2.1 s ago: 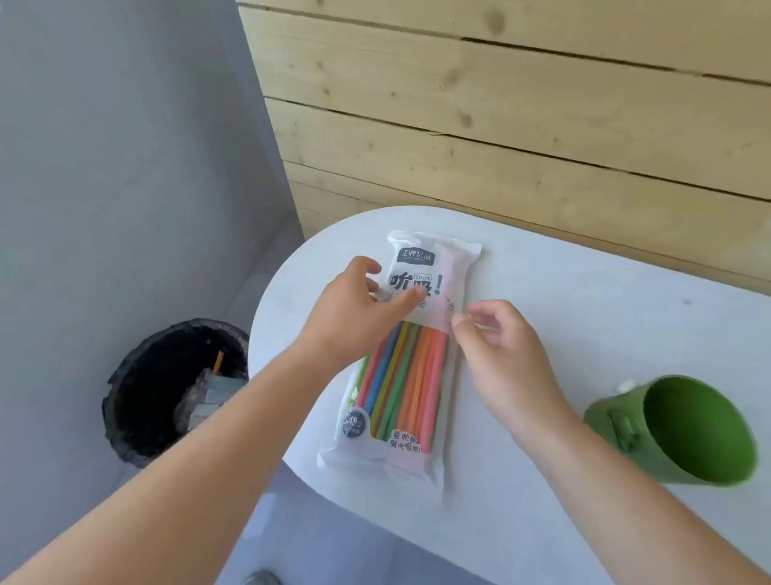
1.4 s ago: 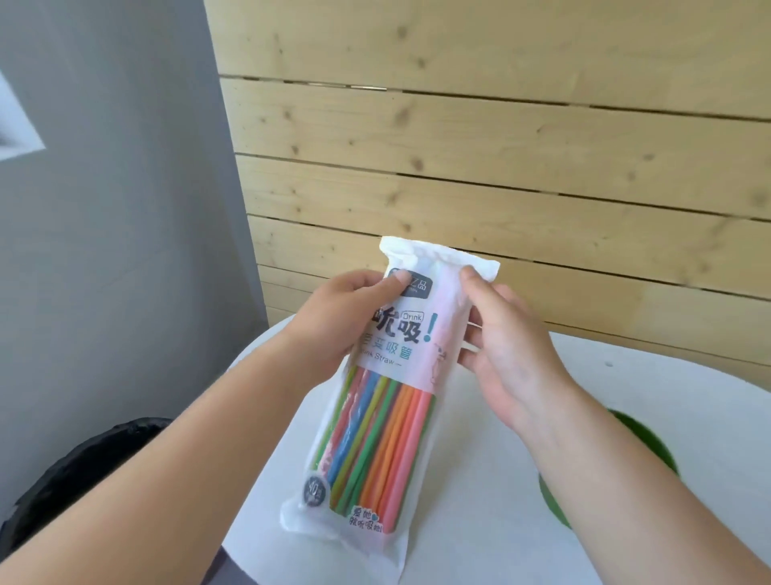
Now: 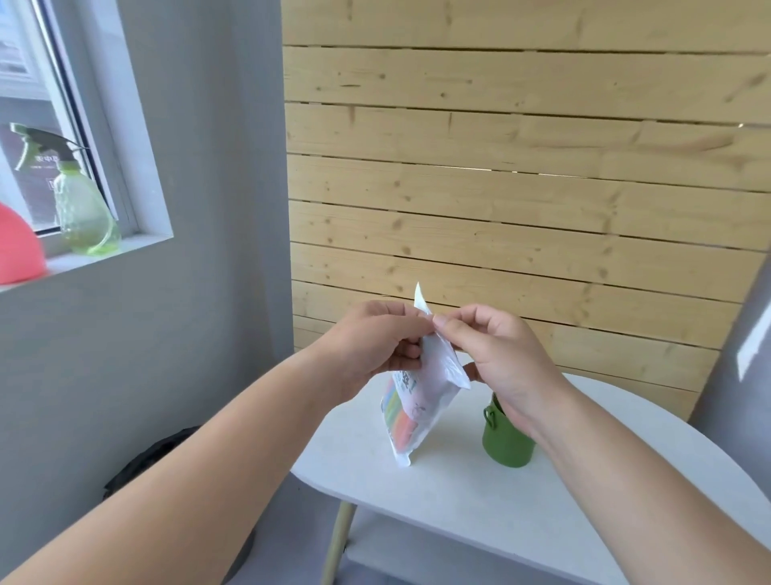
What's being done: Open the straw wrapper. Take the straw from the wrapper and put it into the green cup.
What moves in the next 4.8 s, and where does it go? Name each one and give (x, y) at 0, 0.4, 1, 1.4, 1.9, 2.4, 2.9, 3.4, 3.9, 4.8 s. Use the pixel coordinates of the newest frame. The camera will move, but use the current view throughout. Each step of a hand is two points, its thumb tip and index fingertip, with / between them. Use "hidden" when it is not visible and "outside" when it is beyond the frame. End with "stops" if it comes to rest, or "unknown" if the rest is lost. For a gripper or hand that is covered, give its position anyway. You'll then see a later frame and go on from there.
plastic straw packet: (419, 386) (438, 396) (433, 378) (434, 377) (442, 354) (428, 308) (387, 312) (413, 266) (367, 286) (363, 326)
bunch of straws (blue, yellow, orange, pink): hidden hidden hidden hidden hidden hidden hidden hidden (457, 361) (480, 355)
left hand: (434, 326)/(434, 336) (450, 345)/(448, 349) (435, 338)/(431, 347) (448, 327)/(441, 337) (444, 288)/(428, 323) (413, 288)/(455, 333) (392, 280)/(411, 293) (455, 283)/(426, 267) (400, 277)/(386, 283) (398, 307)/(381, 323)
right hand: (433, 318)/(434, 330) (458, 336)/(469, 364) (454, 338)/(466, 360) (455, 315)/(459, 325) (499, 309)/(495, 317) (494, 309)/(493, 313) (461, 343)/(439, 345) (485, 355)/(448, 341) (466, 343)/(453, 362) (483, 337)/(484, 357)

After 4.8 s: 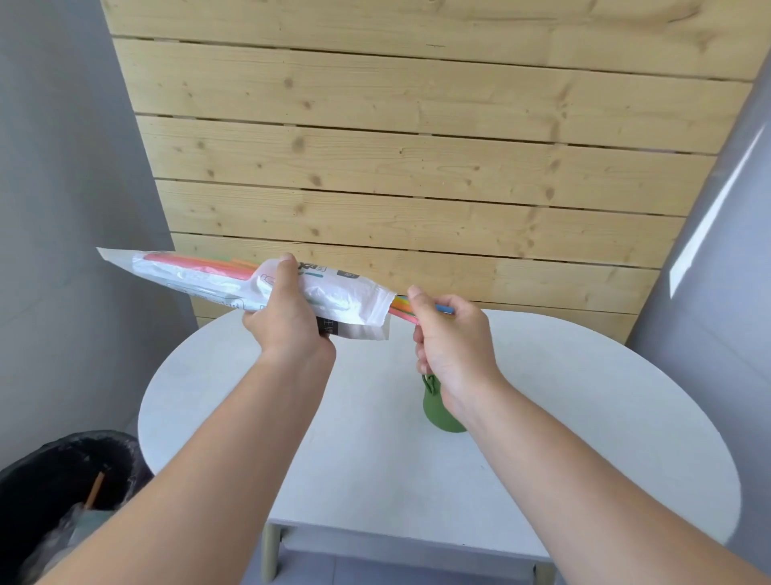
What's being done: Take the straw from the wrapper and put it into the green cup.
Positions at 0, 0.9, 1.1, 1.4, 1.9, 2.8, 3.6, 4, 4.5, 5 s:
plastic straw packet: (253, 287) (245, 305) (255, 305) (254, 302) (254, 305) (291, 308) (274, 289) (272, 204) (244, 266) (249, 306)
bunch of straws (blue, yellow, orange, pink): (412, 309) (550, 313) (566, 317) (552, 312) (570, 303) (508, 318) (515, 316) stops
bunch of straws (pink, blue, orange): hidden hidden hidden hidden hidden hidden hidden hidden (390, 332) (401, 313)
left hand: (297, 256)/(282, 280) (284, 270)/(277, 289) (295, 271)/(291, 287) (295, 269)/(294, 284) (296, 272)/(291, 287) (332, 281)/(327, 291) (318, 261)/(316, 268) (333, 216)/(293, 206) (292, 245)/(262, 259) (288, 273)/(276, 295)
right hand: (414, 285)/(417, 310) (622, 266)/(628, 290) (633, 271)/(643, 292) (582, 262)/(603, 276) (617, 244)/(632, 258) (513, 252)/(534, 258) (478, 213)/(468, 242) (411, 308)/(351, 326) (403, 321)/(391, 340) (426, 290)/(422, 316)

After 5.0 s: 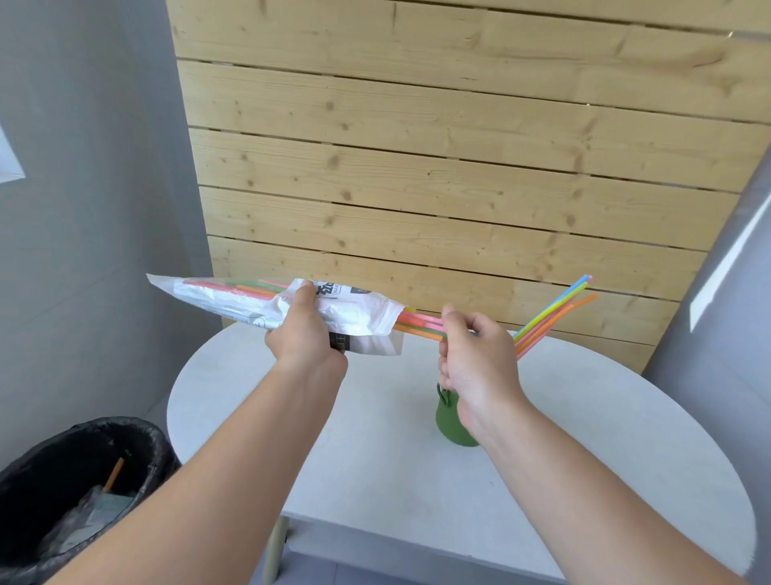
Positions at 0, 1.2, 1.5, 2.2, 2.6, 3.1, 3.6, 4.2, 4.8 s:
plastic straw packet: (279, 308) (272, 322) (285, 327) (295, 327) (294, 326) (296, 325) (291, 317) (285, 290) (273, 297)
bunch of straws (pink, blue, orange): (422, 324) (518, 265) (569, 266) (543, 298) (507, 306) (488, 321) (504, 310) stops
left hand: (319, 280)/(304, 300) (307, 289)/(304, 299) (321, 295)/(317, 306) (329, 297)/(323, 307) (328, 297)/(323, 307) (331, 301)/(326, 308) (325, 286)/(324, 296) (330, 270)/(308, 279) (314, 273)/(295, 285)
right hand: (447, 304)/(442, 329) (585, 198)/(599, 221) (602, 189)/(625, 208) (531, 236)/(559, 247) (488, 258)/(514, 252) (461, 269)/(489, 270) (503, 197)/(520, 240) (430, 317)/(423, 338) (448, 314)/(446, 328)

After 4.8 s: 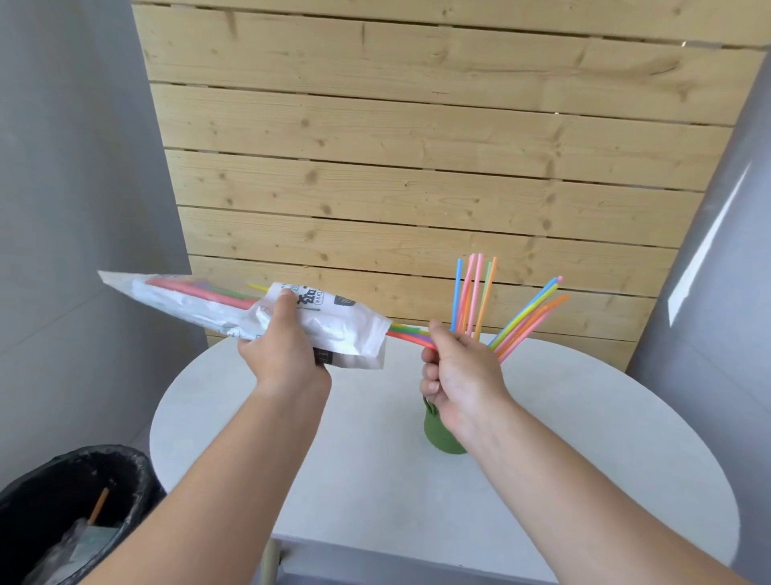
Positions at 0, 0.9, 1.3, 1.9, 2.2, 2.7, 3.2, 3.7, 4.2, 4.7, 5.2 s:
plastic straw packet: (253, 316) (266, 339) (255, 345) (248, 344) (246, 343) (248, 344) (251, 343) (230, 320) (300, 244) (303, 244) (265, 328)
bunch of straws (purple, orange, yellow): (412, 335) (453, 327) (480, 322) (539, 326) (475, 325) (448, 343) (432, 324) stops
bunch of straws (green, purple, pink): hidden hidden hidden hidden hidden hidden hidden hidden (414, 392) (417, 388) (392, 362)
left hand: (293, 290)/(275, 302) (304, 311)/(299, 321) (294, 316)/(286, 329) (286, 314)/(281, 324) (285, 315)/(279, 325) (286, 315)/(281, 328) (290, 316)/(284, 328) (266, 287)/(268, 297) (348, 254)/(327, 245) (348, 258)/(320, 248) (304, 305)/(287, 319)
right hand: (428, 324)/(427, 338) (515, 289)/(524, 309) (544, 268)/(556, 293) (567, 261)/(594, 278) (480, 264)/(514, 277) (432, 278)/(470, 284) (436, 233)/(466, 232) (434, 327)/(429, 381) (420, 357)/(395, 380) (420, 362)/(404, 379) (407, 333)/(404, 359)

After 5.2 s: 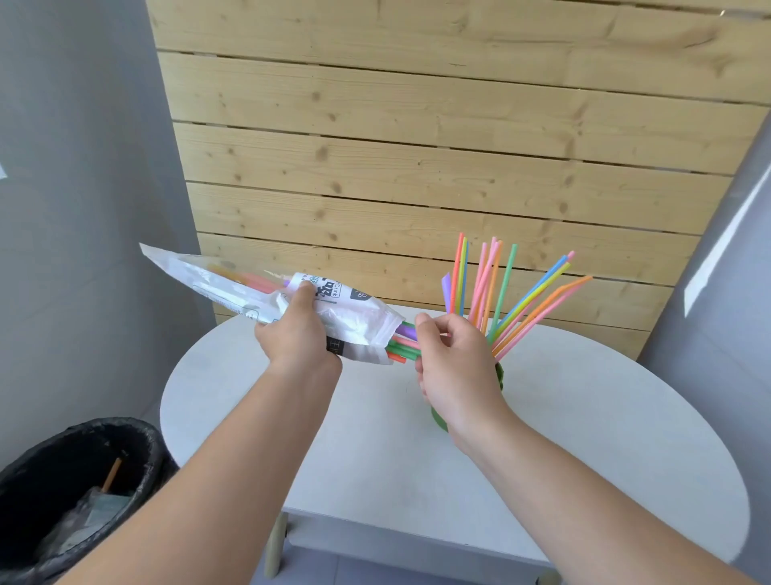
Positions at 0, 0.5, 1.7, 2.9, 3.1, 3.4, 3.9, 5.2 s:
plastic straw packet: (275, 305) (266, 313) (256, 320) (267, 318) (269, 318) (266, 315) (273, 277) (256, 316)
bunch of straws (green, purple, pink): (407, 338) (406, 326) (577, 268) (476, 305) stops
bunch of straws (pink, orange, green, red): hidden hidden (381, 327) (393, 338) (395, 339) (394, 336) (411, 344) (429, 306)
left hand: (313, 283)/(296, 297) (307, 288)/(289, 306) (299, 296)/(287, 306) (307, 294)/(296, 305) (308, 294)/(295, 305) (308, 290)/(296, 300) (316, 263)/(292, 269) (299, 295)/(289, 306)
right hand: (419, 313)/(415, 339) (427, 304)/(431, 326) (637, 198)/(652, 217) (458, 251)/(486, 244) (456, 247)/(482, 218) (478, 219)/(506, 201) (418, 316)/(405, 346) (473, 275)/(473, 296)

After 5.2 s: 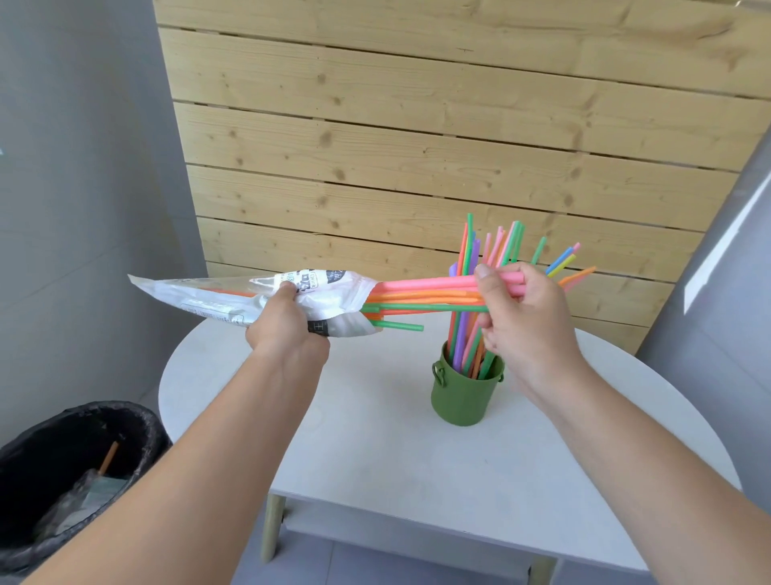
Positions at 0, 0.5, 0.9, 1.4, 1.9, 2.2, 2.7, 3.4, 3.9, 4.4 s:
bunch of straws (pink, orange, green, red): (434, 294) (457, 294) (438, 311) (452, 299) (495, 282) (536, 276) (592, 271) (577, 270) (577, 291) (506, 310)
right hand: (479, 264)/(479, 285) (512, 264)/(511, 286) (474, 279)/(484, 313) (491, 278)/(495, 295) (555, 249)/(557, 262) (603, 235)/(605, 250) (652, 226)/(651, 239) (646, 248)/(632, 241) (627, 256)/(612, 244) (518, 278)/(523, 271)

